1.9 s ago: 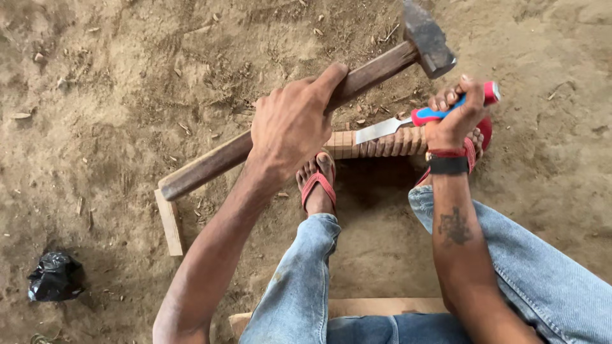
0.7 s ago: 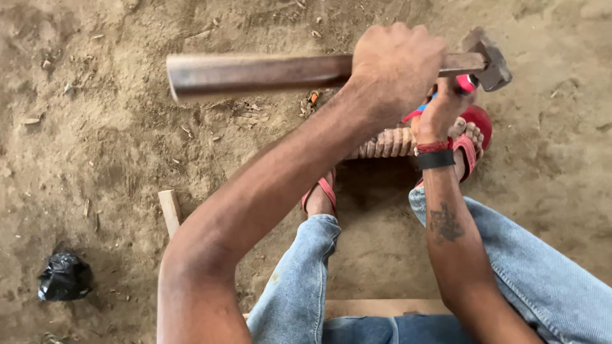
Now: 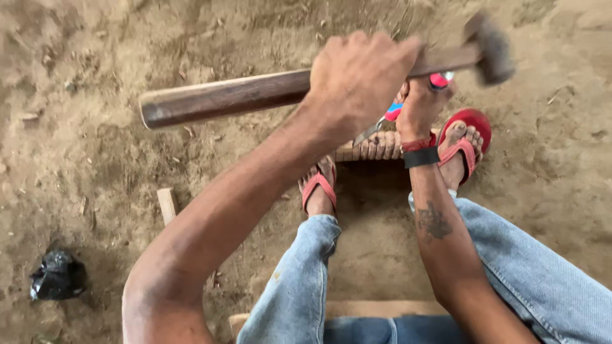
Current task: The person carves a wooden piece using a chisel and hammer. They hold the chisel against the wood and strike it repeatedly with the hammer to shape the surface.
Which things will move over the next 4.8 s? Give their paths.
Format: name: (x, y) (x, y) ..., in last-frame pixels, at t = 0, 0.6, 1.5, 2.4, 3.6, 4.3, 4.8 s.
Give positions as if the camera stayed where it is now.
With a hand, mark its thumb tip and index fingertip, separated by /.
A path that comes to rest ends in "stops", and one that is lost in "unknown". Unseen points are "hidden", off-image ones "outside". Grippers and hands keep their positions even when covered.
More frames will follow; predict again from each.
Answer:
wooden-handled hammer: (354, 78) (317, 73) (311, 82) (519, 210) hidden hidden hidden
chisel with red and blue handle: (400, 109) (397, 87) (481, 107) hidden outside outside outside
left hand: (404, 67)/(406, 49) (338, 60)/(356, 38) (289, 106)/(314, 28) outside unknown
right hand: (415, 45)/(435, 46) outside (550, 40)/(538, 56) outside unknown

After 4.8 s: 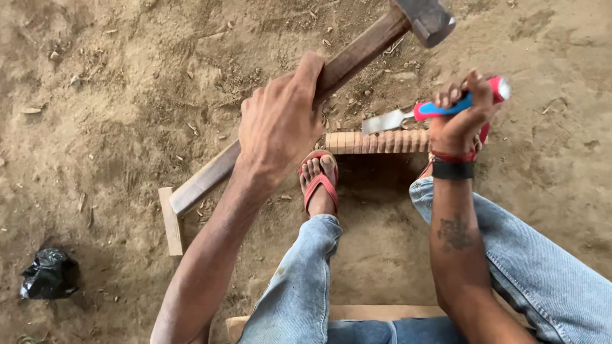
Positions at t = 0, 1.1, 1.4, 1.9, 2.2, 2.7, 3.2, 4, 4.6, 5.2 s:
wooden-handled hammer: (323, 84) (330, 125) (325, 136) (337, 133) (334, 136) (369, 137) (460, 113) (407, 117) (354, 139) (357, 149)
chisel with red and blue handle: (435, 109) (427, 141) (427, 144) (432, 151) (435, 153) (437, 155) (441, 151) (437, 144) (410, 139) (413, 140)
left hand: (307, 99)/(312, 78) (322, 131)/(324, 120) (316, 140)/(320, 130) (330, 137)/(335, 127) (330, 141)/(333, 130) (370, 132)/(386, 118) (503, 144)/(499, 133) (461, 135)/(457, 121) (396, 129)/(401, 115) (394, 135)/(396, 125)
right hand: (480, 74)/(470, 89) (471, 109)/(461, 123) (475, 115)/(466, 129) (474, 129)/(463, 142) (485, 127)/(473, 142) (483, 127)/(476, 140) (491, 124)/(477, 126) (479, 111)/(466, 99) (428, 106)/(428, 109) (421, 121)/(429, 106)

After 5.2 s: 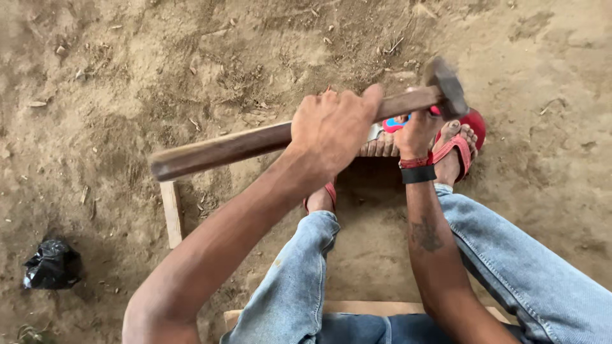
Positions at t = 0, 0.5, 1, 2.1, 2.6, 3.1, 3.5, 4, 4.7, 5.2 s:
wooden-handled hammer: (335, 124) (338, 127) (329, 109) (332, 130) (477, 134) (413, 144) (378, 152) (349, 165) (347, 157) (337, 168)
chisel with red and blue handle: (398, 121) (399, 125) (424, 102) (424, 147) (439, 153) (434, 159) (414, 155) (404, 162) (443, 135) (414, 166)
left hand: (369, 109)/(371, 99) (363, 120)/(371, 108) (325, 111)/(333, 82) (334, 140)/(334, 110) (462, 134)/(484, 112) (454, 151)/(451, 143) (428, 144)/(429, 134) (389, 159)/(392, 147) (340, 158)/(345, 150) (333, 166)/(340, 153)
right hand: (406, 103)/(412, 87) (426, 93)/(423, 95) (489, 81)/(473, 94) (468, 123)/(459, 136) (460, 140)/(454, 134) (456, 141)/(453, 131) (433, 129)/(431, 135) (431, 136)/(421, 133) (498, 124)/(468, 133) (445, 150)/(441, 157)

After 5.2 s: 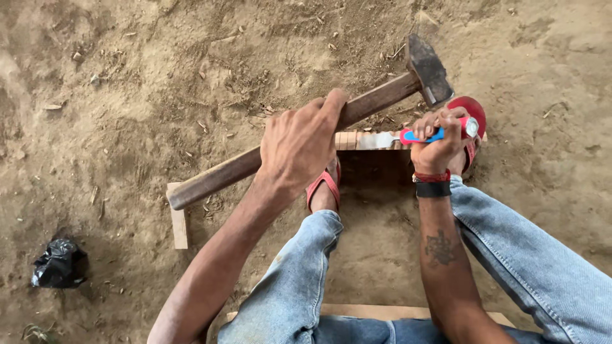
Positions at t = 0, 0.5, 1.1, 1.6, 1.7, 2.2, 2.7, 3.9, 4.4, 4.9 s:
wooden-handled hammer: (330, 123) (336, 131) (472, 137) (422, 132) (413, 116) (434, 141) (359, 160) (271, 163) (258, 203) (253, 214)
chisel with red and blue handle: (416, 137) (418, 147) (434, 157) (428, 157) (435, 155) hidden hidden (434, 111) (348, 94) (296, 146)
left hand: (325, 122)/(333, 105) (335, 131)/(340, 118) (476, 134)/(479, 119) (461, 154)/(455, 145) (452, 143)/(447, 131) (454, 140)/(453, 129) (383, 154)/(382, 145) (283, 174)/(267, 173) (277, 211)/(270, 214) (271, 225)/(266, 224)
right hand: (448, 116)/(444, 124) (452, 132)/(446, 141) (459, 148)/(452, 126) (457, 142)/(458, 123) (457, 141)/(458, 123) (437, 139)/(443, 128) (417, 143)/(421, 139) (458, 79)/(478, 75) (333, 67)/(324, 58) (235, 166)/(256, 154)

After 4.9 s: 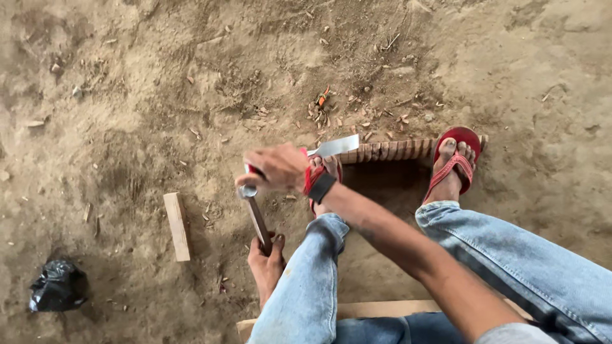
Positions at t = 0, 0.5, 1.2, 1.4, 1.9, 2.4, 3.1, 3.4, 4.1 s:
wooden-handled hammer: (261, 229) (260, 231) (267, 226) (260, 229) (247, 227) (235, 229) (228, 220) (171, 228) (228, 221)
chisel with red and blue handle: (301, 157) (304, 156) (306, 158) (304, 149) (302, 153) (302, 150) (305, 151) (310, 151) (318, 151)
left hand: (281, 238)/(275, 237) (279, 239)/(274, 236) (285, 236)/(281, 234) (279, 236)/(275, 232) (262, 227)/(250, 225) (248, 230)/(239, 230) (236, 216)/(230, 211) (214, 214)/(207, 219) (243, 218)/(238, 222)
right hand: (241, 184)/(260, 169) (242, 171)/(260, 160) (263, 165)/(266, 159) (257, 156)/(261, 147) (260, 157)/(258, 153) (259, 159)/(260, 155) (264, 157)/(259, 149) (266, 157)/(269, 151) (273, 162)/(275, 150)

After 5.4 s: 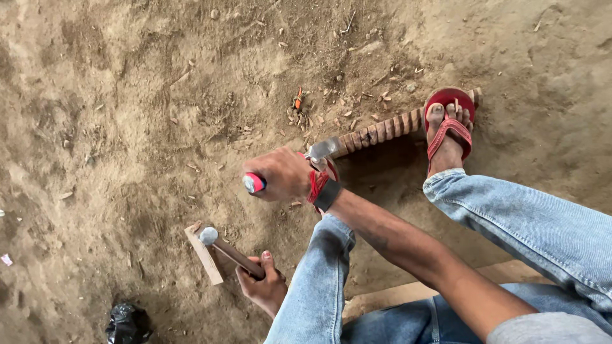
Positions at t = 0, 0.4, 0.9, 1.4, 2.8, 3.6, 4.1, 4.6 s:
wooden-handled hammer: (241, 261) (245, 259) (209, 259) (196, 248) (252, 217) (243, 253) (249, 248) (208, 257)
chisel with red and blue handle: (294, 164) (294, 164) (290, 163) (289, 161) (304, 158) (292, 162) (292, 160) (289, 156)
left hand: (265, 253)/(259, 262) (269, 253)/(263, 261) (237, 248)/(238, 254) (231, 234)/(228, 237) (263, 227)/(254, 226) (272, 248)/(266, 256) (279, 253)/(274, 260) (235, 245)/(233, 249)
right hand: (253, 185)/(257, 180) (250, 180)/(254, 176) (248, 184)/(252, 178) (245, 180)/(250, 174) (267, 181)/(270, 168) (252, 190)/(256, 182) (251, 181)/(254, 176) (246, 175)/(251, 171)

